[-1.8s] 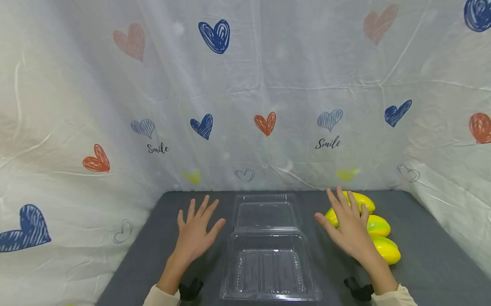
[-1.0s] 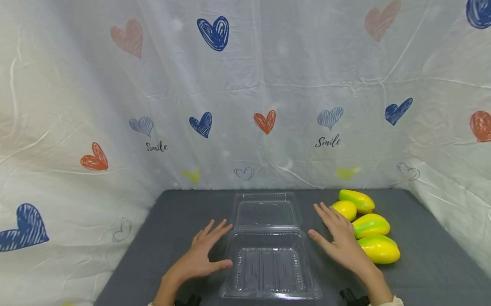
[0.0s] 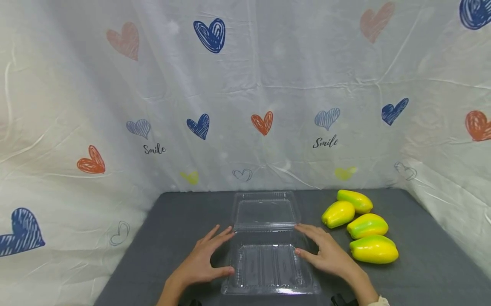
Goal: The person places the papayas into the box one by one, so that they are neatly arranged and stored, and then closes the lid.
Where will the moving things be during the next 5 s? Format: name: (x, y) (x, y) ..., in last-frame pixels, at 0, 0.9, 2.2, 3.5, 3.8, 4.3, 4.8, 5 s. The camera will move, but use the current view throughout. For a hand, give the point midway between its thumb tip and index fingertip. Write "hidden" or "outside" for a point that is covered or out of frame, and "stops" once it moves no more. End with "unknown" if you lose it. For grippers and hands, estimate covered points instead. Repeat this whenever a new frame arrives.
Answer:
right hand: (293, 240) (326, 219) (378, 221) (378, 244) (376, 246) (376, 245) (380, 241) (378, 237)

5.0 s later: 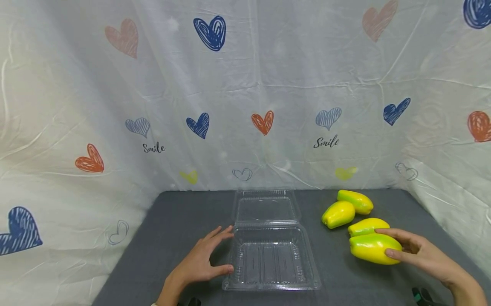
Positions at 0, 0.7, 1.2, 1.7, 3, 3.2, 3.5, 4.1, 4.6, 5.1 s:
yellow-green papaya: (376, 249) (369, 232) (356, 231) (344, 232) (336, 232) (335, 232) (335, 232) (333, 232) (332, 231) (324, 234)
right hand: (379, 238) (375, 225) (361, 225) (349, 228) (339, 227) (339, 228) (339, 228) (338, 228) (336, 227) (329, 230)

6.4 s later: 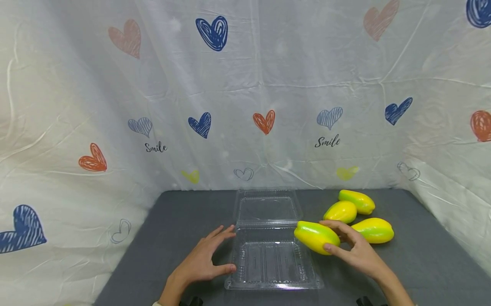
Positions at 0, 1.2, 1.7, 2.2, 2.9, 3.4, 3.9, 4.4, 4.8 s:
yellow-green papaya: (317, 238) (304, 237) (299, 237) (292, 235) (281, 232) (276, 233) (271, 236) (265, 239) (261, 242)
right hand: (321, 233) (308, 233) (303, 233) (297, 231) (286, 229) (281, 230) (274, 234) (267, 237) (263, 240)

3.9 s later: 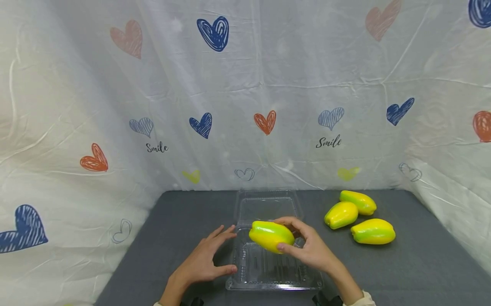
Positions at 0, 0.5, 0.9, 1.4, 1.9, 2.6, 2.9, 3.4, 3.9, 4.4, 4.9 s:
yellow-green papaya: (272, 236) (266, 240) (262, 243) (261, 244) (260, 243) (259, 243) (258, 242) (252, 241) stops
right hand: (275, 235) (268, 238) (264, 241) (262, 241) (260, 242) (259, 242) (258, 241) (252, 241) stops

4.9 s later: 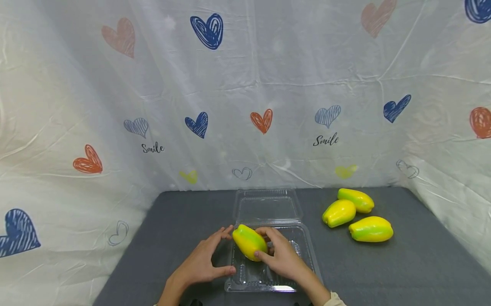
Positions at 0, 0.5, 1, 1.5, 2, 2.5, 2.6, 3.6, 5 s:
right hand: (252, 244) (252, 242) (253, 241) (256, 238) (256, 237) (259, 238) (260, 238) (267, 239) (296, 228)

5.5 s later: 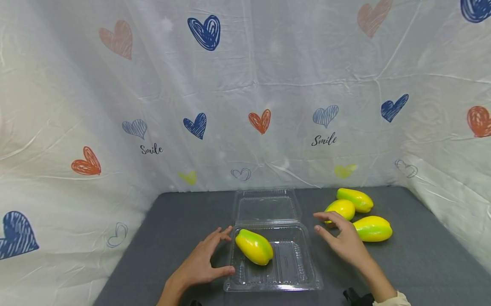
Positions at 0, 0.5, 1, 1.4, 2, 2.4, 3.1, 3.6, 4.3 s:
right hand: (312, 223) (321, 220) (333, 215) (342, 211) (356, 209) (362, 209) (370, 211) (372, 213) (368, 220)

